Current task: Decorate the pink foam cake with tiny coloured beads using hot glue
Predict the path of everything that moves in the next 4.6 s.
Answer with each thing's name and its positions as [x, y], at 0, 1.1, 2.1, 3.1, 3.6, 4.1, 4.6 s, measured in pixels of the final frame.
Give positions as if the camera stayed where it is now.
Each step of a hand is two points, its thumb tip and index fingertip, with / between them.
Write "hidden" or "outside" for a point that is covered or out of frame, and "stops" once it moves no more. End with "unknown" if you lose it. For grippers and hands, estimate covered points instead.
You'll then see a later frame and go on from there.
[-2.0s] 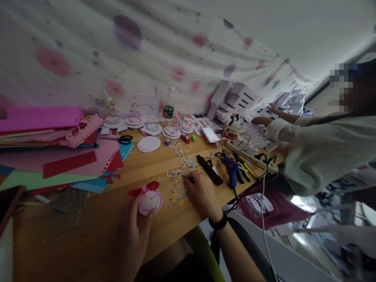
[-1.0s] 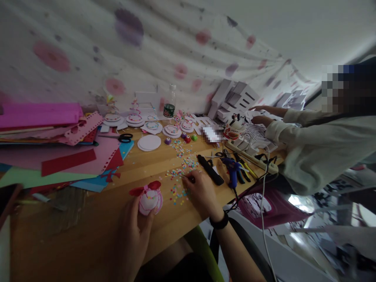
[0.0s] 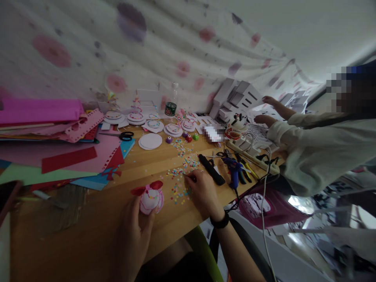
thin dark tweezers: [190, 176] [190, 177] [209, 214] [211, 216] [203, 215] [201, 219] [191, 224]
left hand: [154, 207]/[143, 192] [154, 208]/[144, 193] [176, 203]/[186, 200] [183, 197]/[184, 201] [187, 200]/[190, 206] [185, 205]/[190, 211] [176, 211]/[180, 217]
right hand: [187, 178]/[187, 180] [188, 178]/[186, 180] [199, 208]/[198, 212] [200, 213]/[201, 214] [198, 215]/[200, 219] [195, 220]/[199, 225] [188, 225]/[195, 233]

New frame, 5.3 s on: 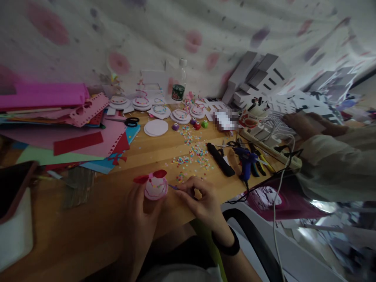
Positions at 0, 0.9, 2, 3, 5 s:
pink foam cake with red bow: [156, 186] [155, 186] [155, 186] [156, 184] [158, 179]
thin dark tweezers: [183, 190] [181, 189] [184, 190] [191, 189] hidden
right hand: [175, 190]/[178, 195] [173, 188]/[174, 193] [176, 189]/[178, 194] [188, 190]/[189, 195] unknown

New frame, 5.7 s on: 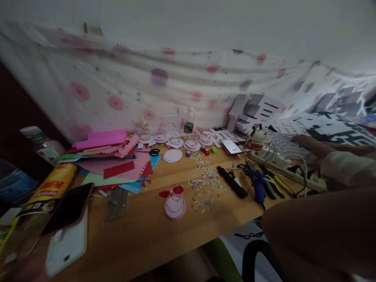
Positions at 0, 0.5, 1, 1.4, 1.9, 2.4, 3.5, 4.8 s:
thin dark tweezers: hidden [200, 201] [193, 209] [190, 209] [190, 210] [190, 210] [188, 201] [186, 206]

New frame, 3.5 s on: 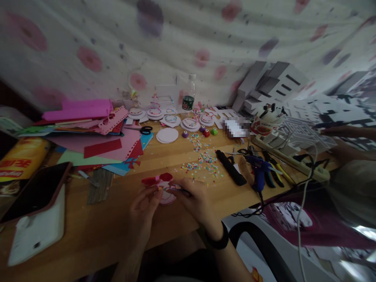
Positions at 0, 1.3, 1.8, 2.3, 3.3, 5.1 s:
pink foam cake with red bow: [166, 192] [166, 191] [166, 191] [165, 191] [164, 186] [162, 199]
blue hot glue gun: [259, 166] [259, 166] [259, 166] [261, 167] [270, 171] [232, 200]
left hand: [160, 190]/[157, 189] [161, 190]/[158, 188] [159, 190]/[156, 188] [168, 198]/[158, 186] [160, 189]/[144, 180] unknown
right hand: [168, 190]/[166, 186] [178, 195]/[176, 201] [180, 197]/[177, 202] [257, 172]/[270, 190] [257, 173]/[253, 173] [243, 214]/[221, 212]

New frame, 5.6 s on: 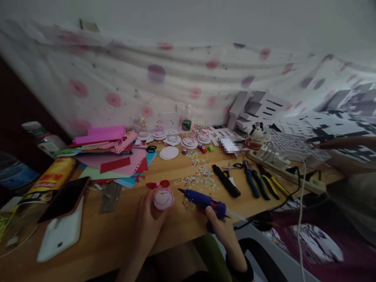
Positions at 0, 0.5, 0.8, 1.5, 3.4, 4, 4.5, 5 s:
blue hot glue gun: [204, 202] [196, 204] [198, 204] [192, 205] hidden [251, 178] stops
left hand: [164, 204]/[156, 192] [167, 202]/[162, 186] [167, 200]/[163, 188] [164, 200]/[163, 186] [161, 200]/[160, 187] [155, 198]/[157, 189] [158, 198]/[159, 187] [147, 200]/[146, 198]
right hand: [206, 205]/[203, 203] [197, 210]/[198, 204] [199, 212]/[201, 206] [194, 211]/[195, 207] unknown

